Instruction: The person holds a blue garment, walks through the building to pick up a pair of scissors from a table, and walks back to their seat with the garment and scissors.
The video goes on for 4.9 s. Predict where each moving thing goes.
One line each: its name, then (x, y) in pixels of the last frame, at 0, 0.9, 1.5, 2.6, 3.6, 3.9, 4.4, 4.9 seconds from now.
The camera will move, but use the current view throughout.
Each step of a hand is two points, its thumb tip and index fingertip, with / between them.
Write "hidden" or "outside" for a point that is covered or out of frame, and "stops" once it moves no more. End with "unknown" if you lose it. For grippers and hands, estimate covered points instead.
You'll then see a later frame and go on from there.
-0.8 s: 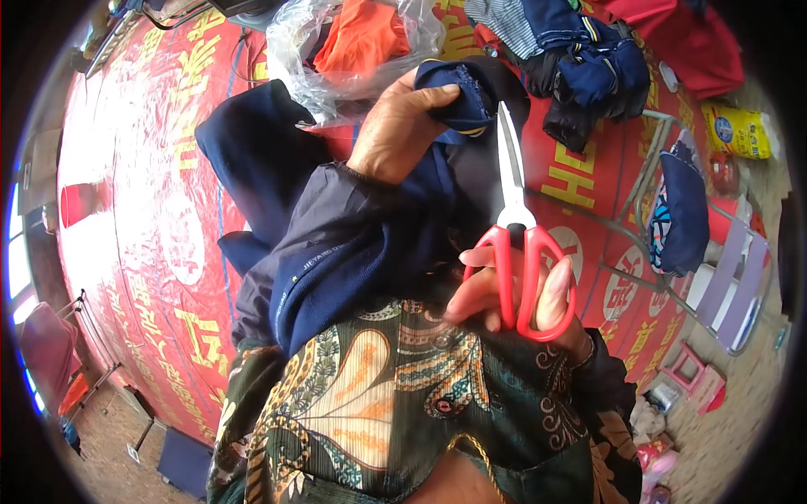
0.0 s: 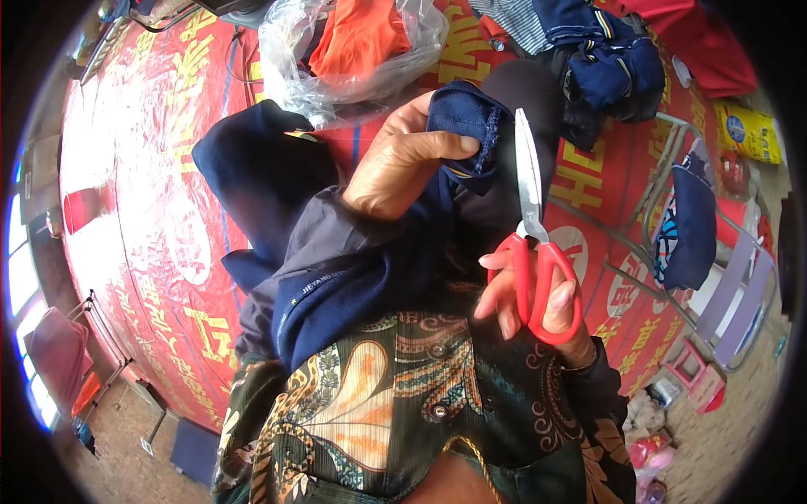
red-handled scissors: (532, 229) (623, 200) (631, 157) (644, 168) (582, 263) (588, 263) (593, 262) (595, 247)
navy blue garment: (372, 267) (405, 288) (435, 301) (437, 296) (441, 276) (452, 280) (469, 295) (472, 289)
left hand: (478, 143)/(481, 110) (526, 193)/(531, 177) (536, 205)/(547, 190) (536, 201)/(546, 192) (547, 167)/(552, 129) (554, 172)/(559, 132) (568, 179)/(577, 153) (575, 166)/(581, 137)
right hand: (576, 287)/(488, 262) (604, 246)/(553, 207) (594, 175)/(549, 135) (680, 219)/(570, 151) (629, 291)/(536, 302) (630, 291)/(545, 301) (631, 291)/(549, 289) (628, 286)/(549, 271)

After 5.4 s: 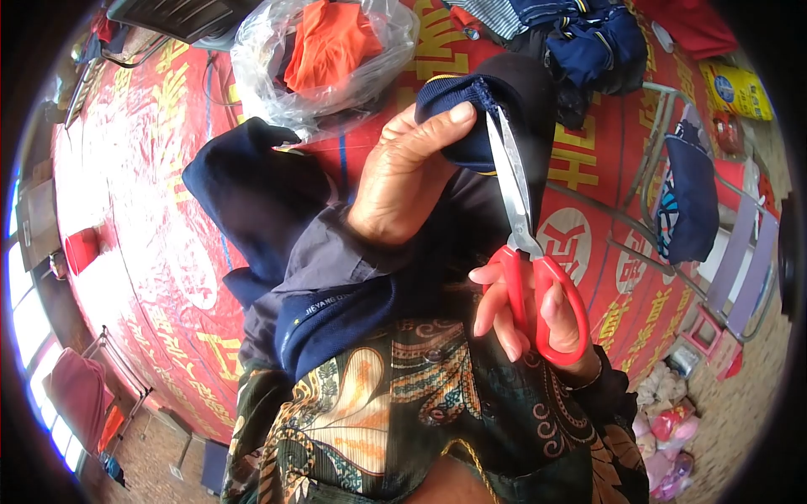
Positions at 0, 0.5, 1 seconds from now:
red-handled scissors: (522, 241) (533, 235) (552, 205)
navy blue garment: (368, 296) (378, 301) (402, 285)
left hand: (466, 111)/(482, 93) (495, 128)/(499, 104) (536, 121)/(537, 99)
right hand: (560, 290)/(475, 268) (574, 279)/(483, 264) (585, 241)/(500, 229)

